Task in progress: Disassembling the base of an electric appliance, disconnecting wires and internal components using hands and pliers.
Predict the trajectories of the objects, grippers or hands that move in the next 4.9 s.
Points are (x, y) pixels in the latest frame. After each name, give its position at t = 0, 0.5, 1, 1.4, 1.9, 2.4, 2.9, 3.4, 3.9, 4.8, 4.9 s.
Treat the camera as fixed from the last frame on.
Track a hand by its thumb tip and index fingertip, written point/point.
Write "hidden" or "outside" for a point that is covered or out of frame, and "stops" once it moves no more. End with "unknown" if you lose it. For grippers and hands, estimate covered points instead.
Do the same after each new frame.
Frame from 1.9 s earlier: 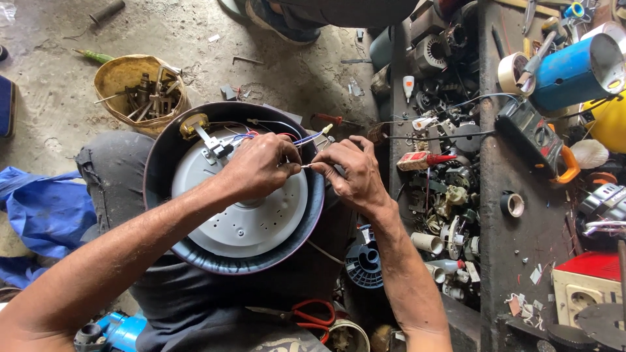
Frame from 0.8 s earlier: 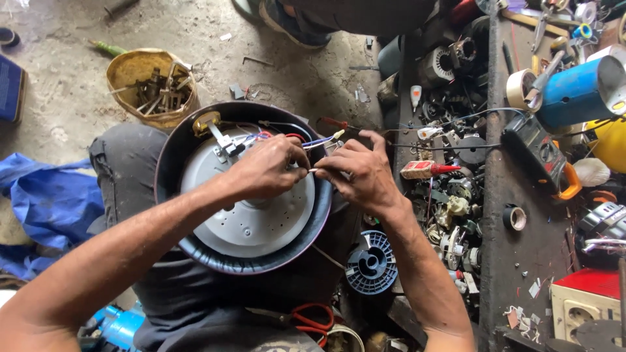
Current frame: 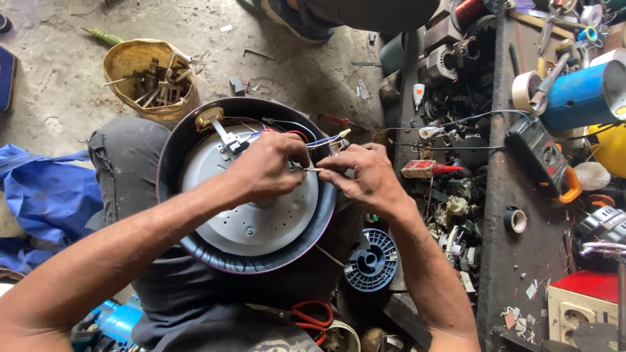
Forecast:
red-handled scissors: (295, 315) (295, 315) (295, 315) (295, 315) (295, 315) (295, 315) (295, 315) (295, 315) (298, 318) (355, 194) (356, 193)
white sleeved wire: (311, 170) (312, 170) (315, 171) (346, 168) (342, 172) (333, 170) (337, 167) (332, 169) (344, 167) stops
left hand: (304, 175)/(311, 167) (305, 170)/(314, 171) (303, 172)/(313, 172) (338, 174)/(329, 176) (334, 170)/(337, 177) (325, 174)/(329, 174) (330, 175)/(325, 171) (327, 172)/(319, 172) (335, 163)/(331, 163) (349, 172)/(355, 169) (349, 172)/(355, 169)
right hand: (322, 171)/(321, 168) (317, 173)/(314, 169) (324, 178)/(322, 161) (345, 172)/(344, 168) (349, 172)/(345, 171) (340, 170)/(340, 173) (380, 193)/(383, 184) (393, 269)/(392, 265) (296, 341)/(304, 314) (340, 197)/(363, 198) (336, 195)/(363, 198)

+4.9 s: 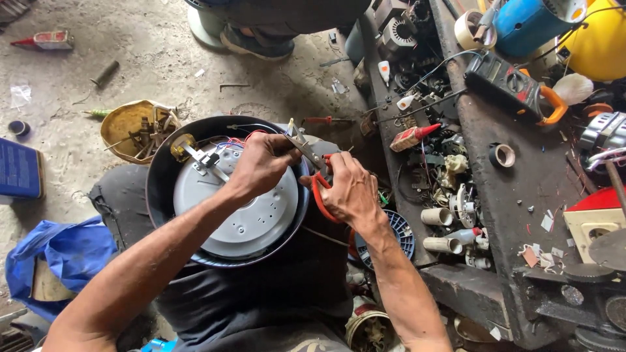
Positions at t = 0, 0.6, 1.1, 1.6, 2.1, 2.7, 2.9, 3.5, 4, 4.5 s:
red-handled scissors: (320, 171) (321, 173) (322, 181) (358, 274) (316, 291) stops
white sleeved wire: (296, 148) (299, 149) (305, 151) (296, 151) (289, 158) (300, 153) stops
left hand: (304, 153)/(310, 149) (309, 153)/(313, 151) (304, 154)/(311, 154) (293, 155)/(300, 138) (282, 137)/(292, 128) (300, 161)/(305, 155) (300, 155)/(305, 147) (300, 155)/(306, 149) stops
right hand: (300, 178)/(330, 175) (303, 179)/(332, 175) (306, 177)/(319, 197) (336, 287)/(341, 267) (304, 159)/(309, 155) (310, 138)/(308, 137) (303, 147)/(303, 146) (305, 151)/(303, 152) stops

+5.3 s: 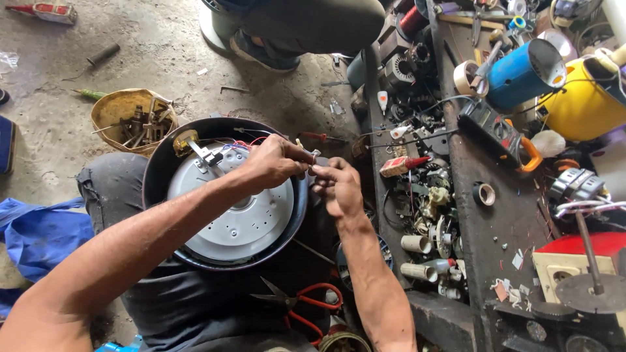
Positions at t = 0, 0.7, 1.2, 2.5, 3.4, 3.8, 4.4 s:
left hand: (307, 165)/(315, 162) (307, 165)/(314, 160) (308, 166)/(314, 163) (305, 168)/(314, 161) (310, 171)/(310, 177) (307, 170)/(307, 172) (312, 178)/(321, 165)
right hand: (314, 166)/(330, 167) (310, 167)/(310, 165) (312, 171)/(320, 162) (316, 164)/(314, 175) (319, 166)/(316, 163) (320, 168)/(321, 163) (473, 193)/(474, 194)

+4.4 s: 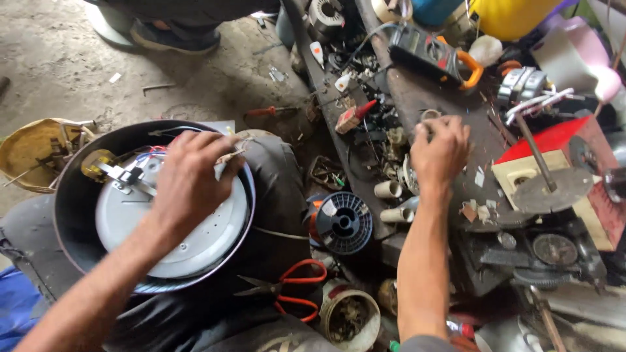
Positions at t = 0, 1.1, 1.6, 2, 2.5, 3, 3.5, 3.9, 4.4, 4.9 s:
red-handled scissors: (285, 289) (285, 289) (285, 289) (286, 291) (326, 290) (308, 306) (293, 319) (294, 312) (296, 318) (298, 301)
black electrical tape roll: (430, 121) (226, 301) (262, 298) hidden hidden hidden hidden hidden hidden hidden
strip of black tape: hidden (219, 235) (259, 242) (259, 234) (291, 300) hidden hidden hidden hidden (262, 301)
left hand: (241, 167)/(244, 150) (196, 206)/(194, 203) (240, 224)/(235, 224) (262, 244)/(256, 237) (274, 308)/(264, 299) (273, 309)/(268, 301) (259, 321)/(259, 316) (262, 318)/(263, 314) (266, 318)/(266, 316) (262, 287)/(263, 281)
right hand: (416, 129)/(417, 129) (248, 278)/(242, 276) (269, 285)/(272, 275) (293, 314)/(293, 281) (308, 332)/(329, 288) (307, 319)/(311, 301) (273, 343)/(290, 305) (279, 338)/(294, 298) (286, 340)/(299, 304) (301, 303)/(303, 293)

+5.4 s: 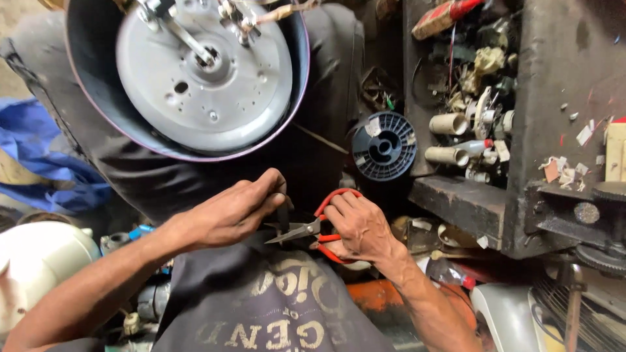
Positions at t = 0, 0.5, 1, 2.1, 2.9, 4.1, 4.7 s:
red-handled scissors: (321, 228) (313, 243) (318, 239) (307, 200) stops
strip of black tape: (284, 215) (285, 222) (285, 209) hidden outside (295, 19) (299, 8)
white sleeved wire: (278, 14) (278, 14) (278, 14) (278, 14) (301, 1) (295, 25) (293, 15)
left hand: (282, 196)/(280, 200) (290, 197)/(284, 207) (292, 189)/(287, 200) (282, 54)/(280, 13) outside (299, 30)/(311, 10) (292, 17)/(307, 19)
right hand: (318, 229)/(329, 219) (302, 274)/(320, 230) (312, 257)/(329, 230) (323, 42)/(355, 2) (301, 6)/outside (303, 26)/(306, 49) outside/(301, 9)

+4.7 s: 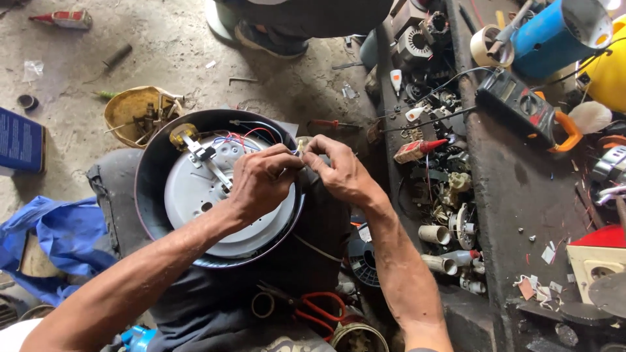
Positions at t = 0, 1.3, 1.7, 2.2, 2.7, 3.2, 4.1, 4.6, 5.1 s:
strip of black tape: (302, 161) (301, 167) (301, 145) (300, 156) (305, 158) (304, 154) (302, 156) (302, 154) (295, 157)
white sleeved wire: (298, 164) (299, 168) (299, 149) (297, 159) (299, 164) (302, 159) (300, 157) (300, 155) (296, 154)
left hand: (298, 166)/(308, 168) (303, 178)/(306, 161) (301, 157)/(303, 164) (297, 157)/(303, 161) (297, 169)/(303, 164) (305, 157)/(303, 153) (297, 157)/(297, 163) (294, 154)/(298, 162) (288, 162)/(297, 161)
right hand: (302, 155)/(304, 161) (309, 169)/(307, 158) (309, 151)/(304, 147) (312, 166)/(299, 165) (299, 173)/(313, 158) (301, 162)/(315, 164) (304, 154)/(305, 153) (304, 163)/(297, 162) (300, 157)/(303, 157)

